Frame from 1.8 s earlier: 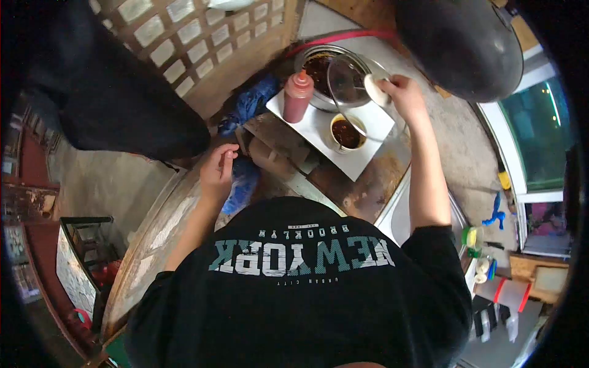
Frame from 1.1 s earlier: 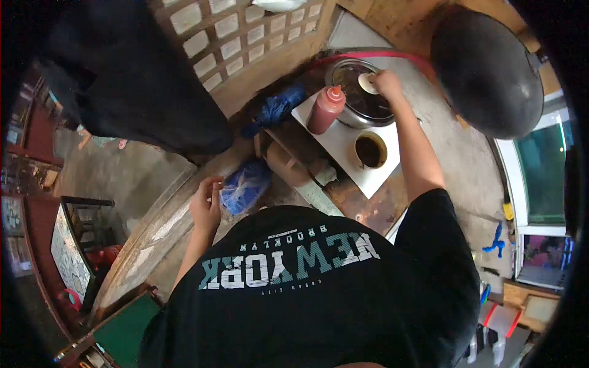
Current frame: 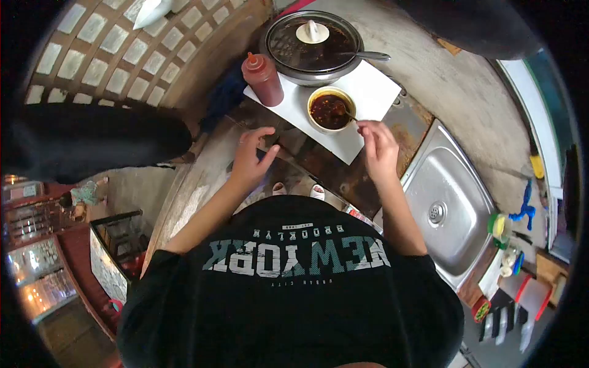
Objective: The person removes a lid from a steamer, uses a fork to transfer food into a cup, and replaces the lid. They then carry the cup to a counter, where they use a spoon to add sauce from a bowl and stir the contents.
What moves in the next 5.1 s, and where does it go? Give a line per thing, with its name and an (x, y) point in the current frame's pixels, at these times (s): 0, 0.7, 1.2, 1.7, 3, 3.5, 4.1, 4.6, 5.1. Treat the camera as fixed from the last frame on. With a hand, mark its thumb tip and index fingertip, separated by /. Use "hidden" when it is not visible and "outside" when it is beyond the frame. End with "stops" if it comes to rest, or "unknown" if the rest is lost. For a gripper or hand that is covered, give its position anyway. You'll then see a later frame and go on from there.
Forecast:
small gold spoon: (351, 116) (340, 116) (335, 114) (333, 114) (340, 121) (343, 110) (340, 117) (341, 103) (327, 104)
left hand: (277, 150)/(271, 132) (328, 134)/(310, 100) (326, 133)/(309, 101) (326, 133)/(309, 104) (324, 133)/(308, 104) (325, 132)/(306, 104) (324, 133)/(307, 104) (323, 132)/(305, 103) (291, 137)/(282, 118)
right hand: (364, 129)/(360, 125) (357, 142)/(352, 133) (348, 133)/(344, 125) (347, 131)/(343, 124) (363, 133)/(358, 131) (364, 121)/(359, 119) (354, 124)/(351, 121) (353, 105)/(350, 104) (338, 105)/(336, 103)

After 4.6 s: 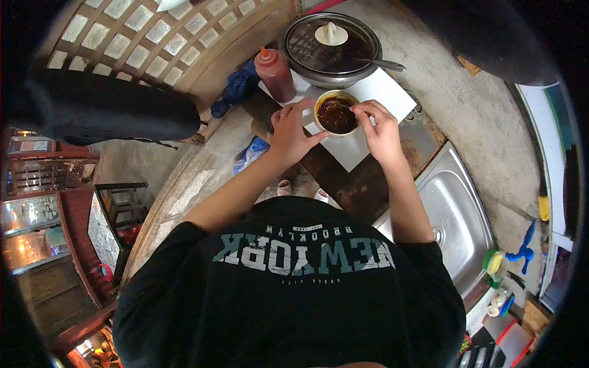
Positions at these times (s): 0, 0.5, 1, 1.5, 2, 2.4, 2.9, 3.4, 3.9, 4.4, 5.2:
small gold spoon: (348, 108) (330, 107) (355, 112) (339, 108) (310, 96) (305, 95) (325, 109) (330, 106) (309, 101) stops
left hand: (325, 135)/(311, 103) (292, 134)/(286, 114) (255, 133)/(254, 120) (239, 136)/(240, 131) (229, 140)/(231, 135) (223, 143)/(224, 137) stops
right hand: (358, 111)/(355, 110) (342, 109)/(342, 107) (364, 104)/(362, 107) (341, 101)/(348, 104) (300, 86)/(317, 86) (294, 84)/(311, 84) (328, 113)/(336, 110) (334, 110)/(343, 109) (303, 95)/(319, 95) (299, 90)/(317, 91) (298, 91)/(318, 92)

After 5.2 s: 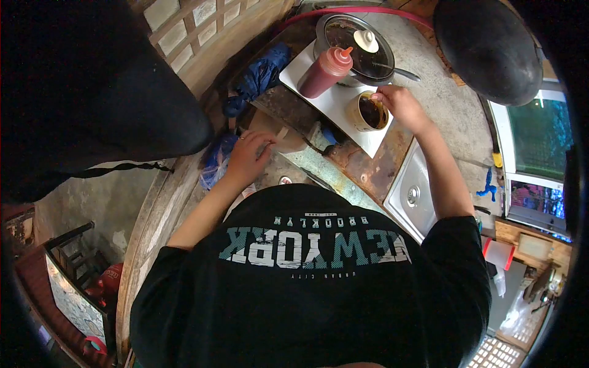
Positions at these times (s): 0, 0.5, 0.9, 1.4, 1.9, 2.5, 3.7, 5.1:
small gold spoon: (377, 103) (378, 103) (377, 103) (375, 100) (380, 96) (382, 100) (388, 99) (390, 114)
left hand: (269, 148)/(271, 141) (269, 150)/(271, 141) (269, 150)/(272, 141) (269, 150)/(271, 144) (260, 154)/(261, 147) (203, 226)/(202, 216) (223, 238)/(220, 228) (227, 238)/(221, 230)
right hand: (373, 96)/(380, 97) (374, 97)/(380, 96) (372, 96)/(380, 98) (366, 89)/(376, 92) (367, 83)/(376, 87) (366, 89)/(375, 91) (378, 79)/(385, 93) (407, 118)/(402, 116)

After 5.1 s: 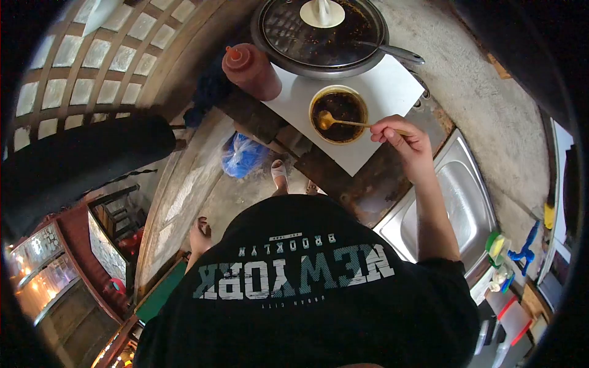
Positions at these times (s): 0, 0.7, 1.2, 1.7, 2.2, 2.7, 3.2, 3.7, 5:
small gold spoon: (353, 123) (358, 128) (360, 133) (365, 126) (367, 130) (364, 125) (358, 105) (366, 111) hidden
paper cup of dark sauce: (338, 115) (338, 115) (338, 115) (338, 115) (338, 115) (338, 115) (338, 115) (338, 115) (295, 172)
left hand: (207, 227)/(204, 219) (210, 226)/(207, 219) (212, 230)/(208, 223) (215, 234)/(211, 226) (216, 234)/(212, 227) (215, 232)/(211, 225) (210, 225)/(206, 217) (194, 214)/(192, 208) (249, 298)/(245, 295)
right hand: (386, 131)/(375, 127) (392, 135)/(381, 131) (393, 134)/(382, 134) (399, 126)/(388, 127) (400, 126)/(390, 128) (391, 123)/(383, 125) (365, 99)/(363, 103) (367, 107)/(403, 96) (303, 195)/(287, 141)

